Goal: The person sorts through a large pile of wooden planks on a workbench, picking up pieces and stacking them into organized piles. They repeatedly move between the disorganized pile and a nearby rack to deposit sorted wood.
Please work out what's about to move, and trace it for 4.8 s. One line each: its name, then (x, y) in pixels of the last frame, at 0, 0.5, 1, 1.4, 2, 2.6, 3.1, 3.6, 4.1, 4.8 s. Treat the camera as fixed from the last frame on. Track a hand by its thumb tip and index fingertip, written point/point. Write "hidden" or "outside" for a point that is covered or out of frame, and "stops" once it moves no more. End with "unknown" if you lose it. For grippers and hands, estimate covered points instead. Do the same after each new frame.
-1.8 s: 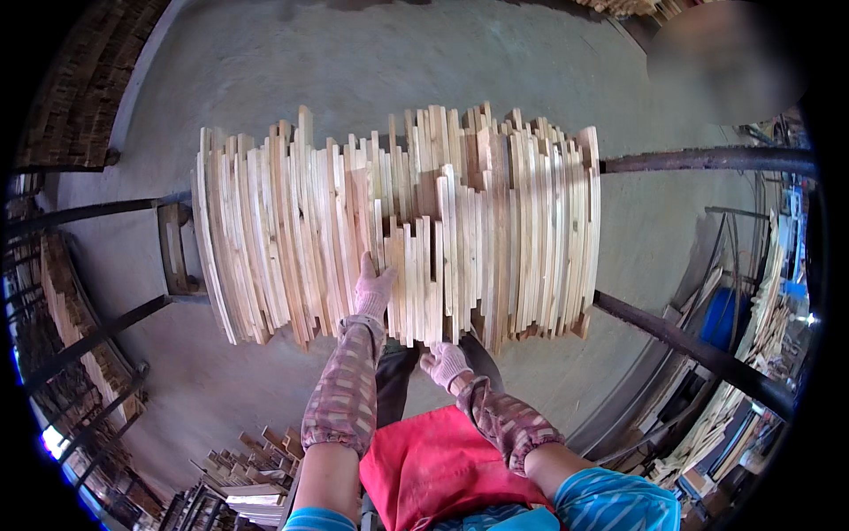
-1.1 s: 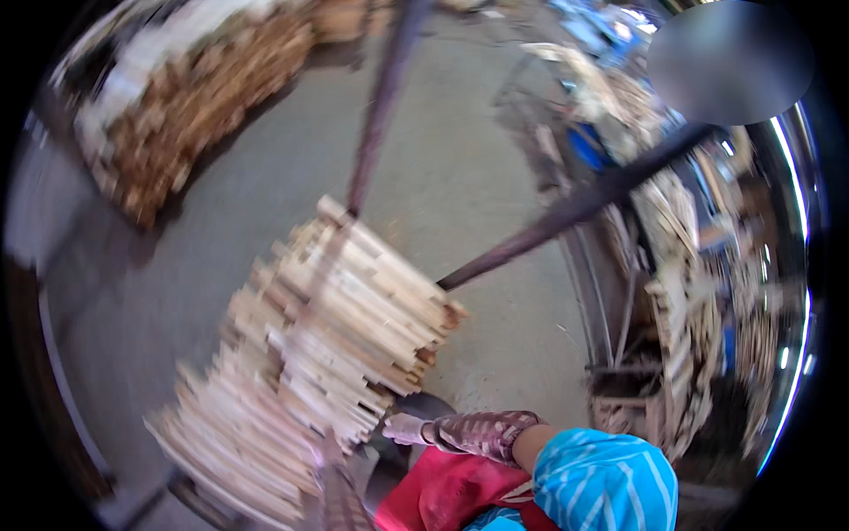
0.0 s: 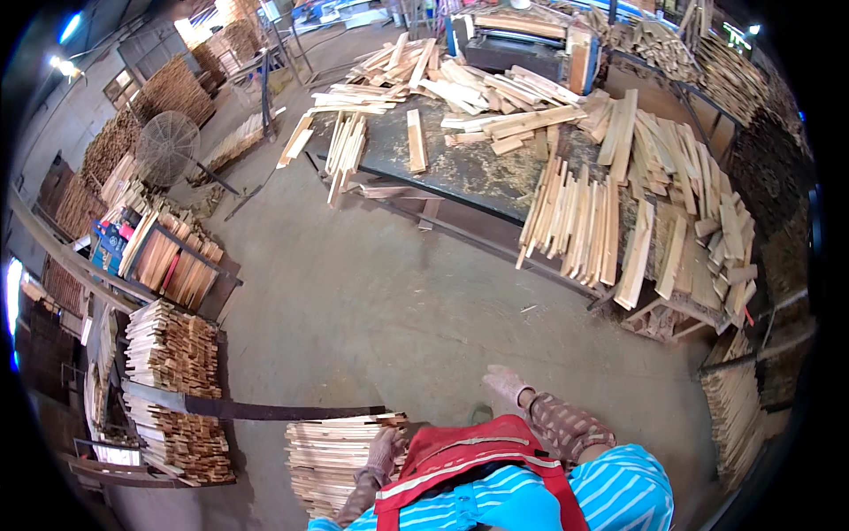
small stack of pale planks: (417, 141) (417, 141) (414, 138) (413, 151) (413, 151) (413, 151) (417, 153) (411, 162) (414, 145) (414, 145)
bunch of long tan planks: (533, 122) (533, 122) (533, 122) (538, 123) (530, 122) (493, 138) (440, 133) (421, 167) (422, 148) (422, 148)
short pale board: hidden hidden hidden hidden hidden (523, 151) (523, 151) (523, 151) (517, 151) (481, 155)
left hand: (394, 430)/(395, 435) (379, 352)/(374, 352) (427, 162)/(426, 164) (465, 141)/(460, 137) (487, 144)/(488, 140) (478, 154)/(480, 162) (422, 160)/(407, 165) (409, 151)/(409, 159) (443, 136)/(440, 121) (454, 142)/(461, 144)
right hand: (486, 388)/(486, 378) (456, 276)/(463, 274) (474, 152)/(484, 143) (523, 141)/(544, 137) (524, 132)/(544, 134) (489, 145)/(490, 151) (442, 141)/(443, 142) (420, 168)/(420, 179) (485, 147)/(507, 142) (478, 142)/(492, 153)

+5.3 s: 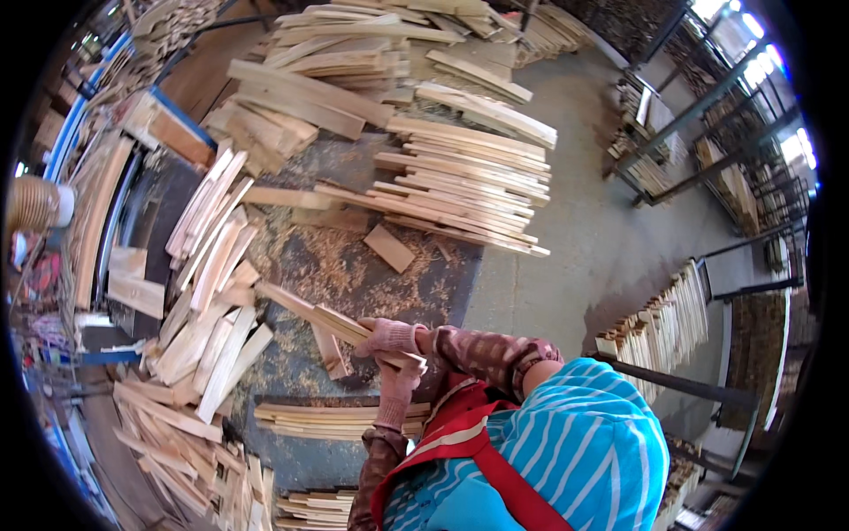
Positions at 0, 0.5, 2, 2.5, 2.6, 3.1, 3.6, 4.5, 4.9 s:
pair of long yellowish planks: (332, 323) (430, 139) (485, 108) stops
short pale board: (365, 335) (458, 164) hidden hidden hidden hidden hidden hidden hidden
short narrow pinkish plank: (329, 349) (329, 349) (311, 384) (330, 437) (325, 401) (441, 249) (405, 222) hidden hidden
small wooden block: (389, 248) (389, 248) (347, 328) (391, 405) (390, 403) (385, 391) stops
long brownish plank: (288, 198) (288, 198) (288, 198) (288, 198) (288, 198) (288, 198) (281, 194) (310, 354) (253, 517)
short brown plank: (332, 219) (332, 219) (332, 219) (332, 219) (332, 219) (332, 219) (332, 219) (308, 272) (300, 293)
left hand: (411, 360)/(394, 348) (347, 418)/(349, 419) (326, 382)/(330, 384) (348, 434)/(346, 432) (353, 403)/(344, 398) (357, 274)/(342, 271) (314, 199)/(276, 208) (374, 428)/(348, 398) (304, 514)/(278, 489)
right hand: (358, 355)/(352, 331) (479, 185)/(473, 151) (358, 320)/(333, 313) (371, 405)/(360, 393) (348, 400)/(336, 375) (455, 255)/(454, 245) (424, 241)/(407, 226) (395, 248)/(382, 237) (319, 316)/(308, 281)

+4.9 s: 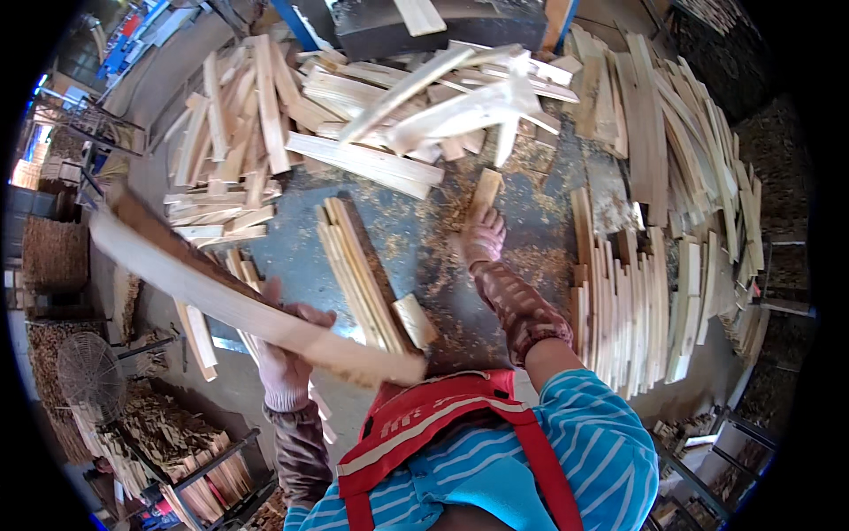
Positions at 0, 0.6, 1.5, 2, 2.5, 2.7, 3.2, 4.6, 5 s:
long brownish plank: (245, 299) (170, 118) hidden hidden hidden hidden hidden hidden hidden
short brown plank: (483, 202) (435, 238) (510, 222) stops
wide knotty pale plank: (402, 93) (402, 93) (469, 115) (510, 222) (540, 287) (537, 296) stops
wide pale plank: (458, 115) (458, 115) (500, 143) (496, 199) (544, 293) (541, 302) hidden (542, 247) hidden
pair of broad long planks: (419, 13) (419, 13) (419, 13) (419, 13) (419, 13) (419, 13) (419, 40) (419, 3) (415, 18)
medium pale plank: hidden hidden hidden hidden (496, 75) (496, 75) (496, 75) (485, 88) (544, 213)
left hand: (281, 342)/(283, 286) (256, 110)/(256, 95) (423, 180)/(416, 131) (453, 229)/(450, 228) (437, 206)/(418, 179) (406, 110)/(363, 100) (401, 82)/(401, 82) (381, 37)/(398, 35) (416, 42)/(422, 45)
right hand: (462, 226)/(493, 202) (427, 268)/(451, 244) (484, 153)/(479, 158) (516, 212)/(514, 208) (545, 287)/(537, 288) (547, 301)/(558, 297) (435, 89)/(462, 52) (493, 88)/(510, 64) (529, 236)/(567, 215)

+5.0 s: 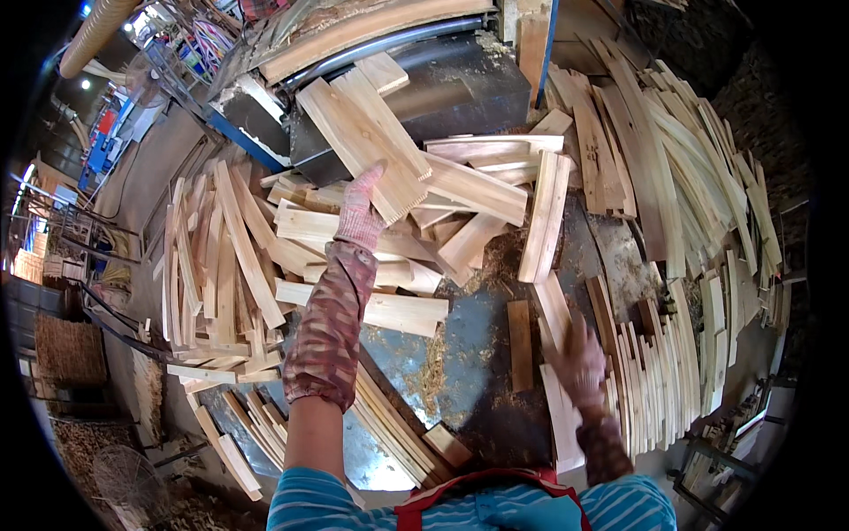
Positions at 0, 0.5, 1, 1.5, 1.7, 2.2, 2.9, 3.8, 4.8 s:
pair of broad long planks: (367, 143) (378, 172) (492, 293) (572, 397) (571, 397) (566, 426) (566, 426) (566, 426) hidden
medium pale plank: (557, 325) (558, 375) (558, 379) (558, 379) (558, 379) (558, 379) hidden hidden hidden
wide cream board: hidden hidden (445, 148) (445, 148) (445, 148) (401, 130) (587, 377) hidden hidden
wide streaked board: hidden hidden (446, 96) (446, 96) (446, 96) (414, 91) (597, 363) hidden hidden
pair of straight pale planks: (545, 216) (545, 216) (545, 216) (545, 216) (545, 216) (545, 216) (545, 216) (566, 261) hidden
long white plank: (371, 308) (371, 308) (371, 308) (371, 308) (371, 308) (371, 308) (371, 308) (371, 308) (360, 370)
left hand: (378, 164)/(386, 159) (431, 255)/(426, 222) (528, 376)/(524, 336) (538, 394)/(539, 369) (426, 213)/(417, 206) (387, 181)/(391, 176) (528, 405)/(530, 364) (535, 316)/(538, 310) (405, 375)/(406, 365)
right hand: (545, 350)/(582, 317) (542, 336)/(560, 303) (501, 345)/(555, 284) (571, 426)/(587, 409) (577, 412)/(593, 396) (419, 144)/(432, 115) (562, 430)/(596, 391) (558, 297)/(550, 286) (429, 421)/(425, 373)

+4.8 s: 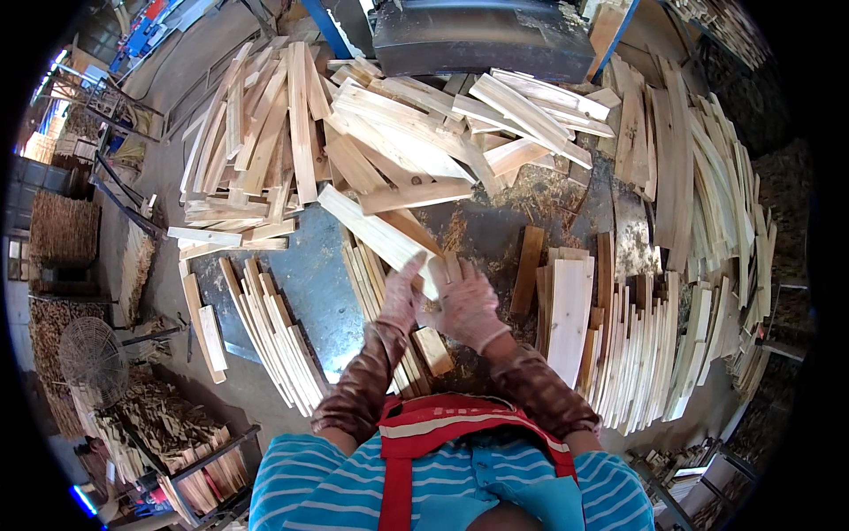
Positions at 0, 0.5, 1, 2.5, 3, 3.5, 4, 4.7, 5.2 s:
stack of wide planks: (568, 319) (568, 319) (568, 319) (568, 319) (568, 319) (568, 319) (545, 327) (524, 326) (518, 326)
long white plank: (381, 239) (441, 315) (618, 340) (704, 342) (698, 355) stops
long reddish plank: (378, 192) (395, 272) (390, 262) hidden hidden hidden hidden hidden hidden
short slim pale plank: (415, 196) (415, 196) (415, 196) (415, 196) (469, 254) (583, 343) (588, 349) (567, 356) (568, 348)
left hand: (419, 258)/(420, 254) (410, 304)/(416, 294) (395, 333)/(392, 309) (482, 300)/(465, 269) (464, 291)/(459, 284) (529, 392)/(532, 372) (514, 329)/(521, 335) (495, 325)/(512, 335) (499, 327)/(511, 333)
right hand: (430, 309)/(440, 260) (498, 396)/(487, 346) (585, 412)/(611, 383) (684, 376)/(699, 364) (663, 322)/(666, 307) (527, 368)/(572, 344) (566, 370)/(577, 349) (542, 357)/(533, 356) (545, 360)/(552, 355)

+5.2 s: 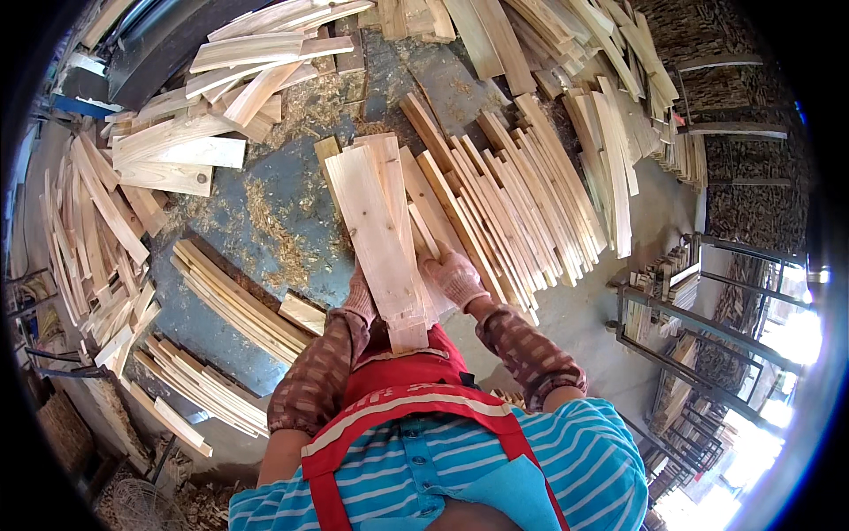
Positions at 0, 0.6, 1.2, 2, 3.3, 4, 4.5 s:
stack of wide planks: (381, 242) (380, 242) (394, 225) (411, 257) (422, 273) (456, 284) (599, 324)
short slim pale plank: (427, 239) (456, 229) hidden hidden hidden hidden hidden
left hand: (362, 254)/(380, 252) (363, 253)/(382, 254) (374, 240)/(400, 225) (382, 256)/(398, 248) (387, 277)/(396, 272) unknown
right hand: (423, 261)/(433, 250) (468, 254)/(475, 225) (394, 248)/(386, 245) (410, 258)/(408, 242) (430, 257)/(426, 255) (431, 322)/(491, 263) (552, 357)/(597, 335)

